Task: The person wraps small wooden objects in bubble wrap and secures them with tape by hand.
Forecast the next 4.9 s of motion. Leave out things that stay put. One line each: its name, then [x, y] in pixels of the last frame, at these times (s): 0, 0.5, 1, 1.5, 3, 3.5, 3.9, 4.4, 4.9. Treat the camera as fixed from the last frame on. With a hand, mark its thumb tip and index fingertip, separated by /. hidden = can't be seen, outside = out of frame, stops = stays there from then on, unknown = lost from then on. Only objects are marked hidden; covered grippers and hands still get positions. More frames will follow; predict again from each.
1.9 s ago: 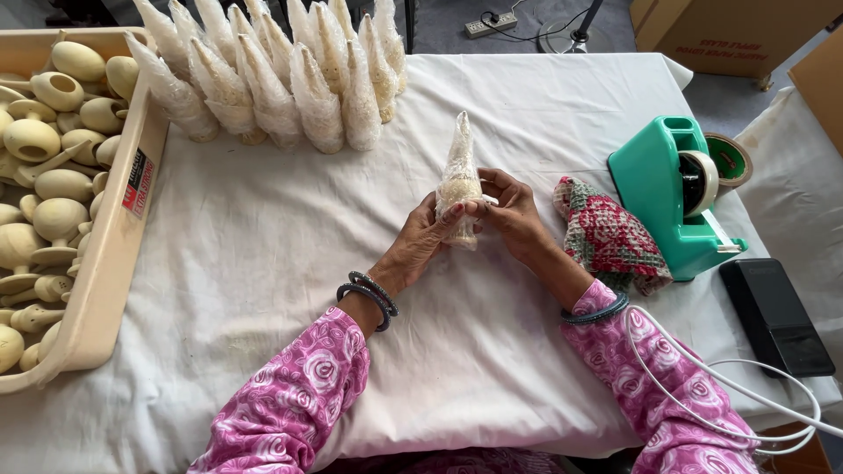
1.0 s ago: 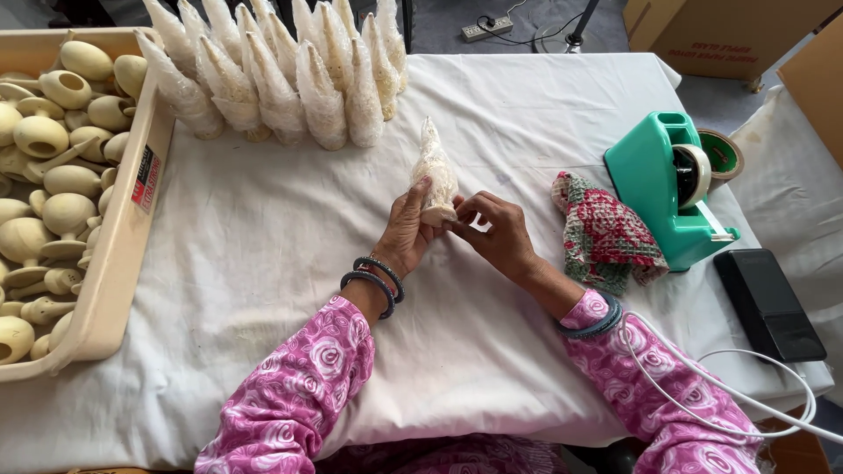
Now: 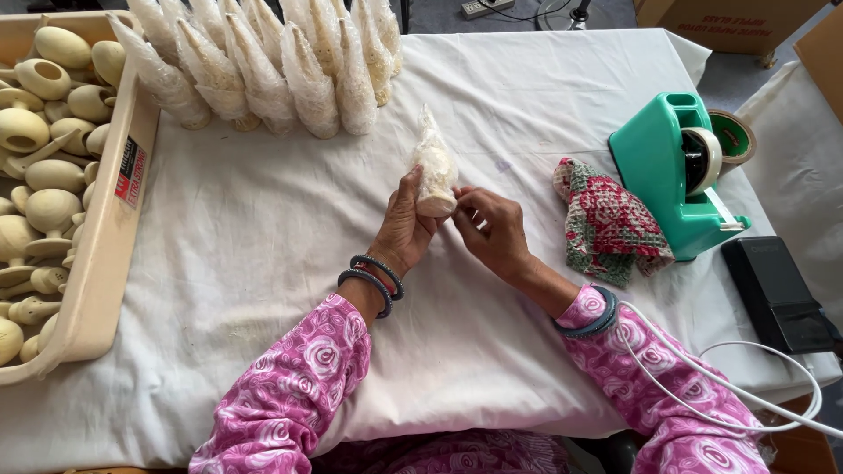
bubble-wrapped wooden cone: [433, 167] [424, 165] [431, 168] [425, 164] [445, 167] [432, 154] [446, 159] [467, 177] [472, 170]
left hand: [415, 164]/[443, 169] [413, 169]/[438, 172] [424, 170]/[442, 176] [424, 176]/[433, 169] [447, 184]/[447, 174] [443, 181]/[429, 163] [442, 180]/[454, 171] [451, 191]/[471, 196] [460, 195]/[475, 191]
right hand: [455, 208]/[455, 205] [454, 209]/[455, 197] [464, 206]/[468, 204] [453, 215]/[456, 201] [462, 207]/[478, 207] [464, 194]/[466, 198] [479, 183]/[476, 190] [481, 193]/[471, 156] [481, 198]/[474, 160]

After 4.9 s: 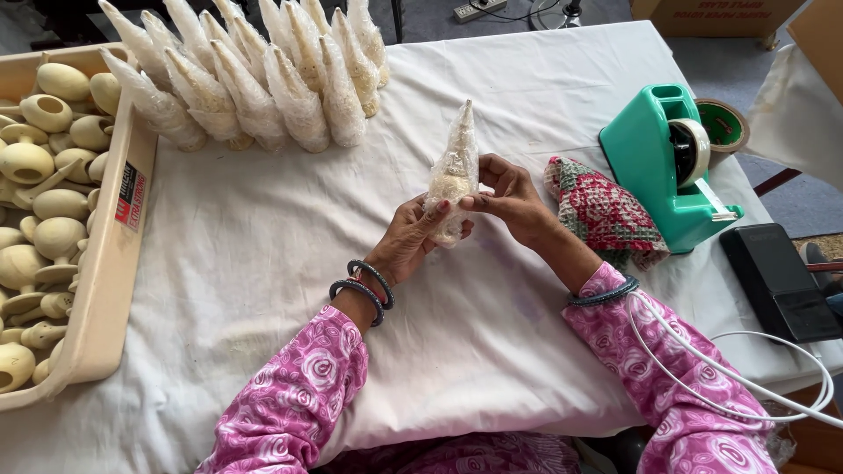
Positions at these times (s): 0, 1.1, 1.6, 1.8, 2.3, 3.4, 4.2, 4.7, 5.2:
bubble-wrapped wooden cone: [456, 176] [434, 181] [442, 180] [443, 180] [444, 181] [440, 176] [444, 179] [441, 175] [429, 168]
strip of clear tape: hidden hidden [696, 198] [697, 199] [720, 207] [548, 239] [452, 205] [456, 203] [459, 201]
left hand: [445, 202]/[462, 197] [433, 199]/[439, 194] [440, 200]/[445, 196] [442, 201]/[447, 195] [442, 201]/[447, 199] [441, 200]/[448, 194] [435, 196]/[453, 199] [452, 210]/[440, 188] [435, 195]/[436, 186]
right hand: [466, 203]/[458, 167] [761, 213]/[752, 206] [716, 202]/[709, 203] [715, 202]/[710, 205] [738, 215]/[736, 220] [556, 235]/[569, 223] [456, 205]/[479, 196] [496, 169]/[492, 167] [474, 200]/[473, 199]

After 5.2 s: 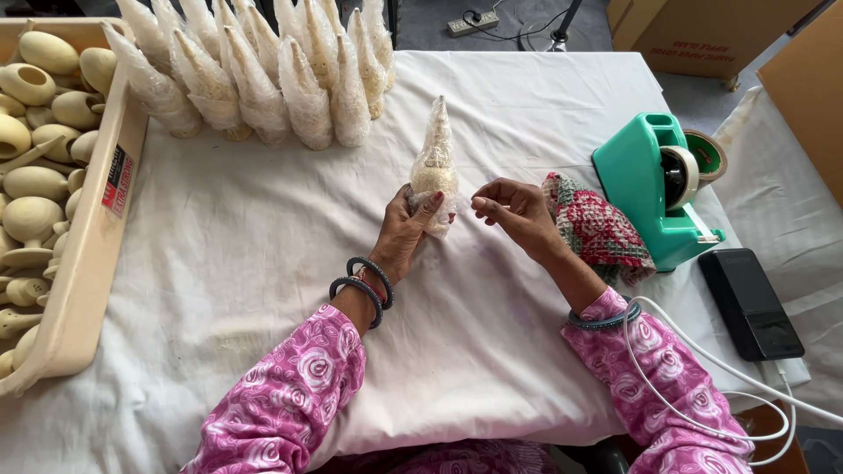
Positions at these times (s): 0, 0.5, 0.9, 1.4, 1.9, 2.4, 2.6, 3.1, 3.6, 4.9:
bubble-wrapped wooden cone: [435, 167] [436, 167] [444, 175] [446, 178] [427, 173] [424, 168] [425, 168] [439, 171] [456, 178] [457, 103]
left hand: [440, 194]/[439, 186] [442, 197]/[438, 188] [446, 201]/[447, 198] [446, 199]/[451, 198] [427, 187]/[439, 188] [433, 192]/[430, 187] [434, 193]/[430, 187] [444, 199]/[437, 190] [438, 199]/[456, 198] [407, 224]/[407, 213]
right hand: [478, 201]/[475, 201] [469, 209]/[469, 203] [456, 216]/[459, 201] [457, 216]/[453, 206] [461, 220]/[467, 209] [481, 201]/[484, 198] [469, 206]/[471, 202] [463, 205]/[469, 200] [468, 199]/[491, 180] [452, 117]/[461, 96]

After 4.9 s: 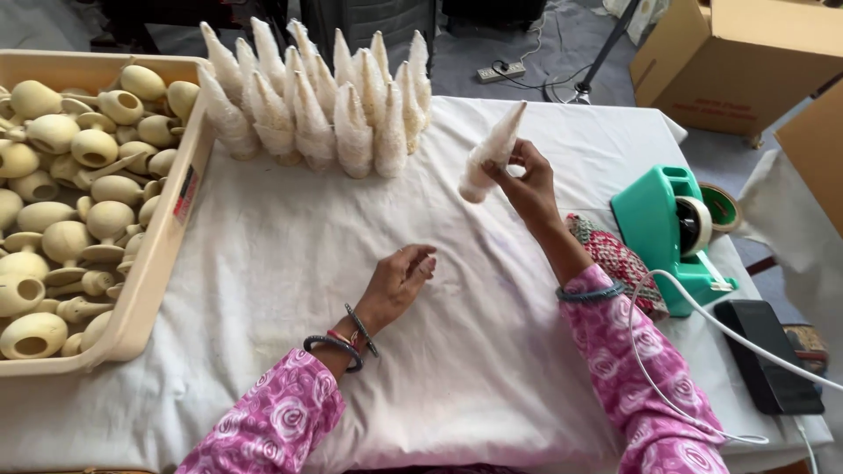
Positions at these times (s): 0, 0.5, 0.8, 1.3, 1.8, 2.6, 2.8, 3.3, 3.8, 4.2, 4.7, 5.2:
bubble-wrapped wooden cone: [491, 155] [465, 93] [449, 85] [453, 76] [443, 87] stops
left hand: [433, 261]/[433, 251] [436, 268]/[436, 257] [433, 267]/[434, 258] [431, 267]/[434, 260] [432, 268]/[433, 261] [429, 263]/[432, 255] [431, 255]/[435, 258] [382, 283]/[376, 269] outside [24, 172]/outside [4, 188]/outside [81, 185]/[39, 147]
right hand: [483, 166]/[492, 147] [457, 98]/[472, 87] [441, 92]/[458, 81] [445, 82]/[463, 75] [432, 124]/[458, 79] [455, 145]/[482, 112] [464, 198]/[471, 170] [474, 271]/[470, 257] [477, 264]/[471, 249] [472, 278]/[466, 266] [470, 291]/[464, 279] [466, 271]/[464, 264]

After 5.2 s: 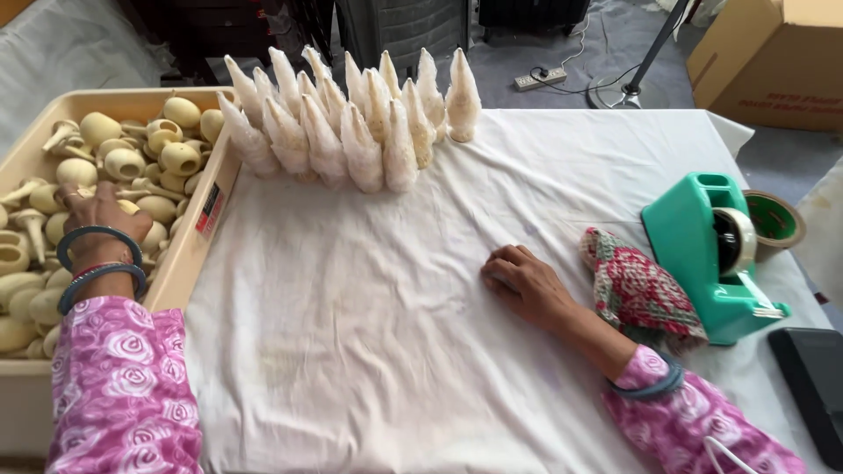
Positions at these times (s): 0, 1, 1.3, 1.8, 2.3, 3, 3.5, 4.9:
red and green knitted cloth: [643, 292] [643, 292] [643, 292] [637, 288] [529, 252] [492, 242] [518, 270] [520, 279]
small wooden goblet: hidden hidden hidden [446, 231] [502, 244] [483, 240] [502, 267] [508, 277]
left hand: [143, 218]/[110, 189] [141, 261]/[154, 230] [158, 236]/[160, 202] [473, 254]/[450, 216] [519, 259]/[505, 235] [501, 253]/[494, 229] [522, 289]/[506, 227] [520, 302]/[525, 282]
right hand: [489, 283]/[486, 275] [498, 284]/[492, 274] [507, 288]/[501, 281] [607, 271]/[615, 235] [532, 249]/[528, 223] [487, 254]/[498, 221] [509, 258]/[511, 237] [516, 250]/[509, 253]

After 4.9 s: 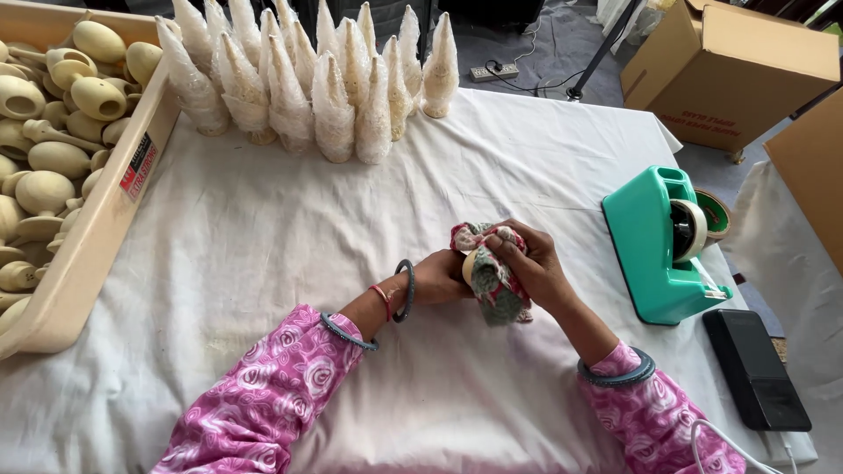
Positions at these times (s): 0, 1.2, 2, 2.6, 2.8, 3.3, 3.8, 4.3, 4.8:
red and green knitted cloth: [493, 270] [488, 251] [492, 236] [494, 240] [498, 236] [494, 241] [494, 246] [495, 251] [508, 240]
small wooden goblet: [474, 267] [473, 229] [467, 229] [474, 238] [477, 225] [473, 228] [476, 229] [481, 225] [452, 209]
left hand: [485, 294]/[491, 275] [471, 242]/[490, 244] [484, 237]/[458, 205] [473, 253]/[482, 214] [485, 247]/[475, 214] [480, 256]/[476, 216] [482, 253]/[482, 203] [485, 250]/[484, 203] [460, 217]/[454, 191]
right hand: [493, 240]/[484, 242] [473, 252]/[494, 208] [481, 254]/[496, 209] [469, 258]/[492, 208] [474, 251]/[497, 207] [469, 260]/[489, 212] [469, 260]/[488, 212] [474, 256]/[488, 213] [504, 228]/[507, 205]

